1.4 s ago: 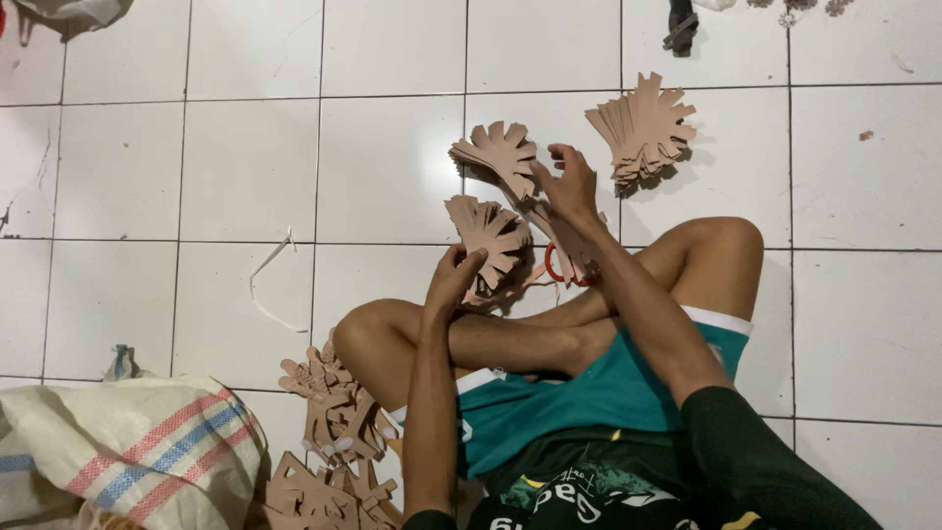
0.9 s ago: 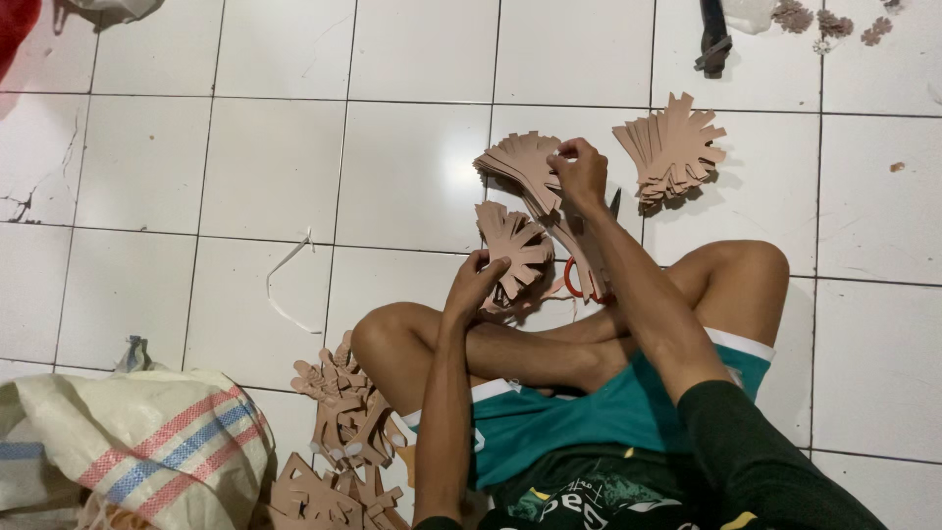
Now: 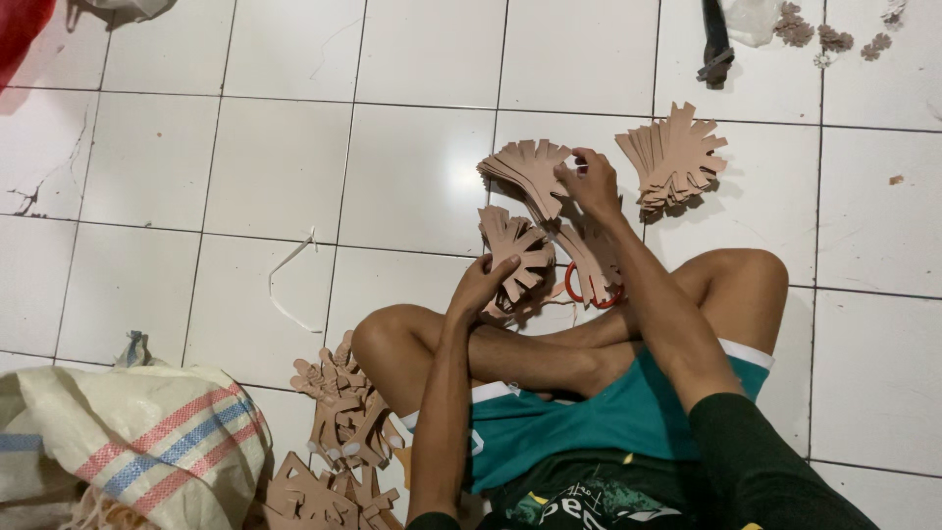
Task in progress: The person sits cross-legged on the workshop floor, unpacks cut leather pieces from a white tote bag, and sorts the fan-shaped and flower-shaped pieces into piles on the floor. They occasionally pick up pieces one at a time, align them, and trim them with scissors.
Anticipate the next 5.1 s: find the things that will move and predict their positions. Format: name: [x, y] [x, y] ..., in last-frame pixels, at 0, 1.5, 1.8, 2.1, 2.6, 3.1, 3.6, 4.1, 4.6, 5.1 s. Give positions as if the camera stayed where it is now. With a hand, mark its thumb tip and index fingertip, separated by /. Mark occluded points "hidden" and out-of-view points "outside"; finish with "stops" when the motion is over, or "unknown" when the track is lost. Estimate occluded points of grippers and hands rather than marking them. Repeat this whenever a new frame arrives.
thick stack of tan fan-shaped leather pieces: [514, 250] [429, 251] stops
fanned stack of tan leather pieces: [674, 156] [666, 163] [625, 186] [624, 196] [620, 190] [630, 178] [561, 238] [510, 282] [520, 259] [511, 273]
single tan fan-shaped leather piece: [534, 171] [507, 173] stops
left hand: [516, 259]/[498, 257] [421, 228]/[386, 225] [606, 191]/[567, 190] [627, 192]/[602, 209] [609, 186]/[588, 190] [611, 166]/[599, 178] [567, 234]/[553, 233] [508, 278]/[504, 276] [524, 260]/[512, 262] [507, 266]/[496, 261]
right hand: [552, 160]/[571, 141] [688, 157]/[737, 146] [644, 192]/[661, 179] [645, 204]/[649, 197] [677, 187]/[680, 175] [691, 186]/[696, 171] [597, 246]/[599, 229] [552, 286]/[550, 259] [610, 242]/[610, 242] [586, 252]/[582, 244]

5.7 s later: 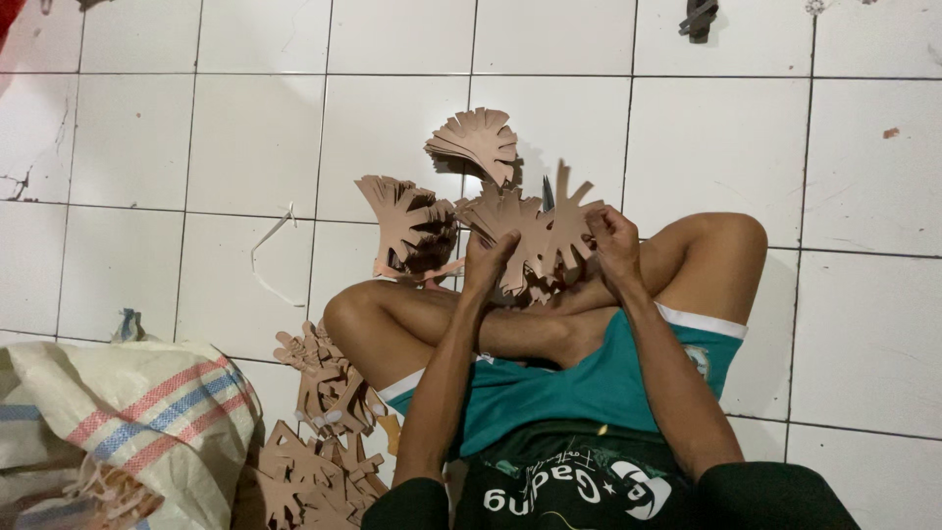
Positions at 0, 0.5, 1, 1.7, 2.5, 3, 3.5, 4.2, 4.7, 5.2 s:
fanned stack of tan leather pieces: [508, 233] [521, 234] [527, 222] [516, 218] [530, 217] [515, 217] [513, 215] [521, 214] [524, 221] [523, 224]
thin stack of tan fan-shaped leather pieces: hidden hidden hidden [610, 160] [627, 147] stops
left hand: [516, 234]/[503, 223] [522, 227]/[505, 222] [529, 216]/[514, 209] [526, 216]/[509, 205] [527, 224]/[511, 209] [520, 221]/[503, 206] [506, 217]/[502, 209] [527, 224]/[511, 210] stops
right hand: [581, 210]/[576, 214] [573, 221]/[571, 218] [578, 217]/[570, 206] [637, 150]/[635, 140] [581, 203]/[582, 187] [629, 168]/[623, 162] [649, 142]/[654, 133] [559, 208]/[563, 198] [578, 204]/[571, 204] [575, 207]/[567, 196]

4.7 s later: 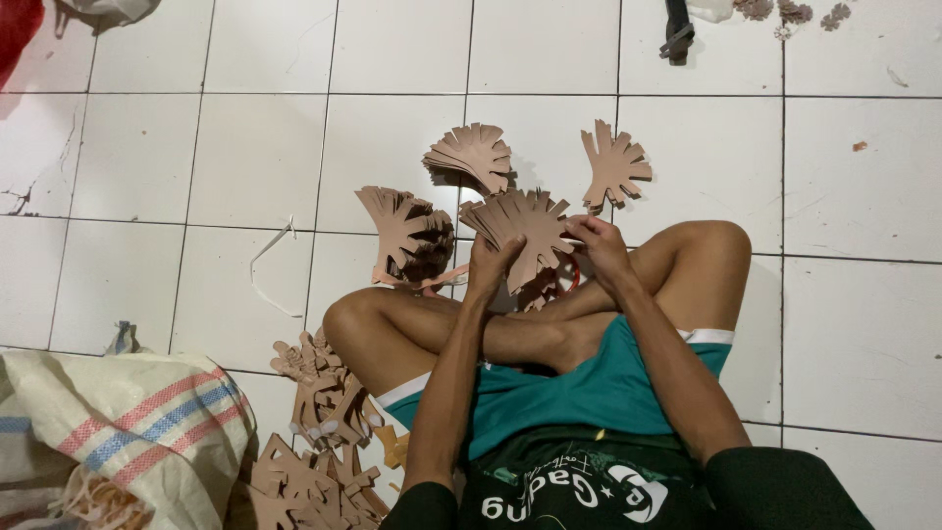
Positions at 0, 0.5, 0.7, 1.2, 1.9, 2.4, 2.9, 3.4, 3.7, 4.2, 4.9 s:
fanned stack of tan leather pieces: [518, 231] [517, 234] [520, 233] [513, 234] [515, 232] [515, 231] [513, 234] [499, 240] stops
thin stack of tan fan-shaped leather pieces: [612, 165] [612, 165] [612, 165] [612, 165] [612, 165] [612, 165] [596, 164] [600, 159] [571, 216] [544, 231] [579, 248]
left hand: [522, 237]/[505, 225] [519, 237]/[503, 227] [522, 239]/[505, 227] [519, 238]/[504, 227] [518, 239]/[503, 230] [519, 239]/[505, 228] [520, 241]/[503, 230] [504, 243]/[457, 227] [556, 220]/[553, 188] [535, 228]/[555, 232] [566, 252]/[568, 226]
right hand: [569, 217]/[563, 218] [566, 220]/[559, 210] [566, 222]/[557, 214] [630, 172]/[626, 160] [623, 173]/[622, 156] [626, 158]/[628, 142] [603, 173]/[614, 156] [607, 183]/[609, 167] [571, 228]/[568, 202] [556, 239]/[574, 208] [558, 204]/[557, 172]

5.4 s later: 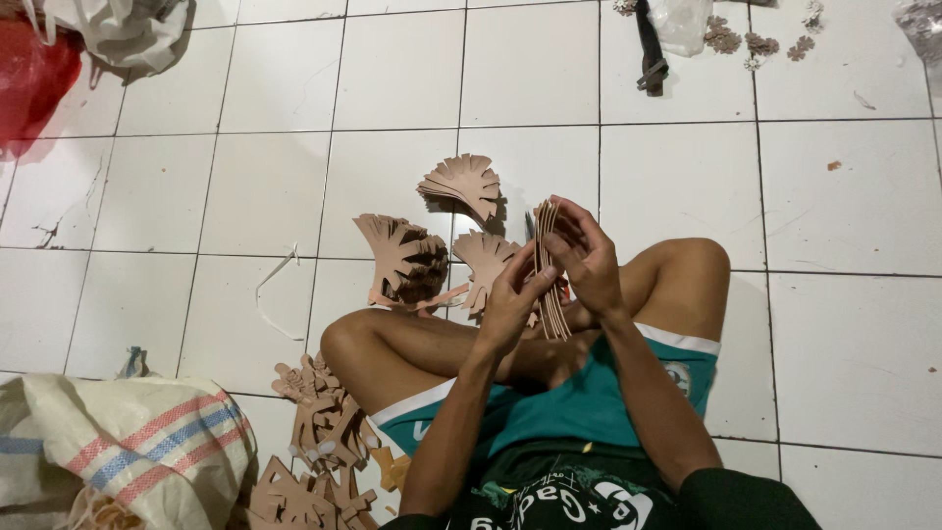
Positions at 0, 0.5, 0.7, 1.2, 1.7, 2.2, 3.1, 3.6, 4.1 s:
left hand: [550, 271]/[544, 239] [545, 267]/[546, 243] [548, 270]/[547, 242] [546, 268]/[551, 245] [555, 271]/[546, 241] [549, 271]/[548, 245] [552, 274]/[546, 247] [555, 278]/[547, 251] [547, 260]/[559, 258]
right hand: [549, 239]/[555, 201] [563, 235]/[558, 202] [556, 237]/[555, 206] [561, 233]/[557, 205] [554, 235]/[554, 210] [554, 235]/[552, 213] [550, 238]/[551, 214] [546, 241]/[549, 219] [579, 262]/[580, 238]

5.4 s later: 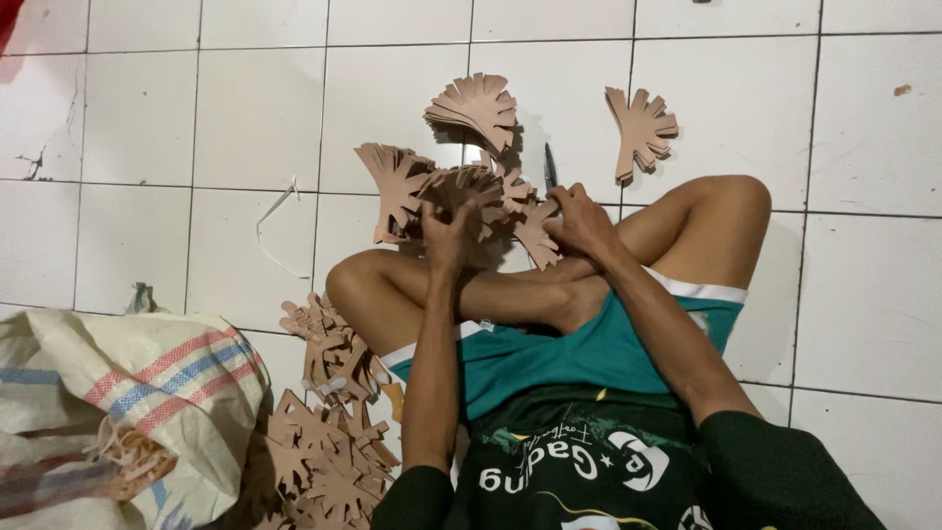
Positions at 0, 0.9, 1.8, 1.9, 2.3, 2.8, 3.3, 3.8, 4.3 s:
fanned stack of tan leather pieces: [461, 199] [425, 216] [488, 209] [498, 207] [503, 202] [499, 206] [462, 197] [489, 197] [484, 194]
few tan fringed leather pieces: [536, 231] [576, 190] hidden hidden hidden hidden hidden hidden hidden
tan fan-shaped leather cutout: hidden hidden hidden hidden hidden hidden hidden [515, 202] [641, 119]
left hand: [473, 203]/[458, 199] [425, 215]/[423, 204] [500, 210]/[489, 197] [506, 210]/[498, 197] [505, 210]/[500, 204] [511, 216]/[501, 200] [478, 198]/[464, 200] [504, 204]/[492, 196] [501, 208]/[487, 203]
right hand: [546, 222]/[549, 192] [610, 181]/[605, 175] [534, 198]/[544, 179] [537, 198]/[542, 187] [548, 199]/[548, 193] [557, 196]/[555, 194] [574, 187]/[580, 177] [535, 191]/[536, 191] [654, 109]/[651, 113]

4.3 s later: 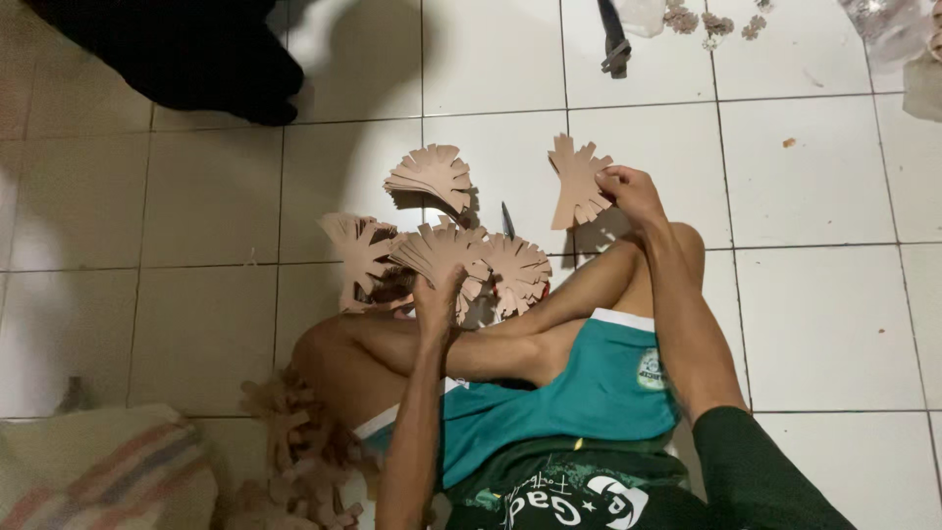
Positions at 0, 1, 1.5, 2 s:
fanned stack of tan leather pieces: [445, 258] [469, 260] [475, 259] [483, 258]
left hand: [461, 267]/[447, 262] [465, 264]/[468, 260] stops
right hand: [588, 172]/[586, 174] [497, 255]/[499, 244] [505, 252]/[506, 242] [513, 247]/[517, 241]

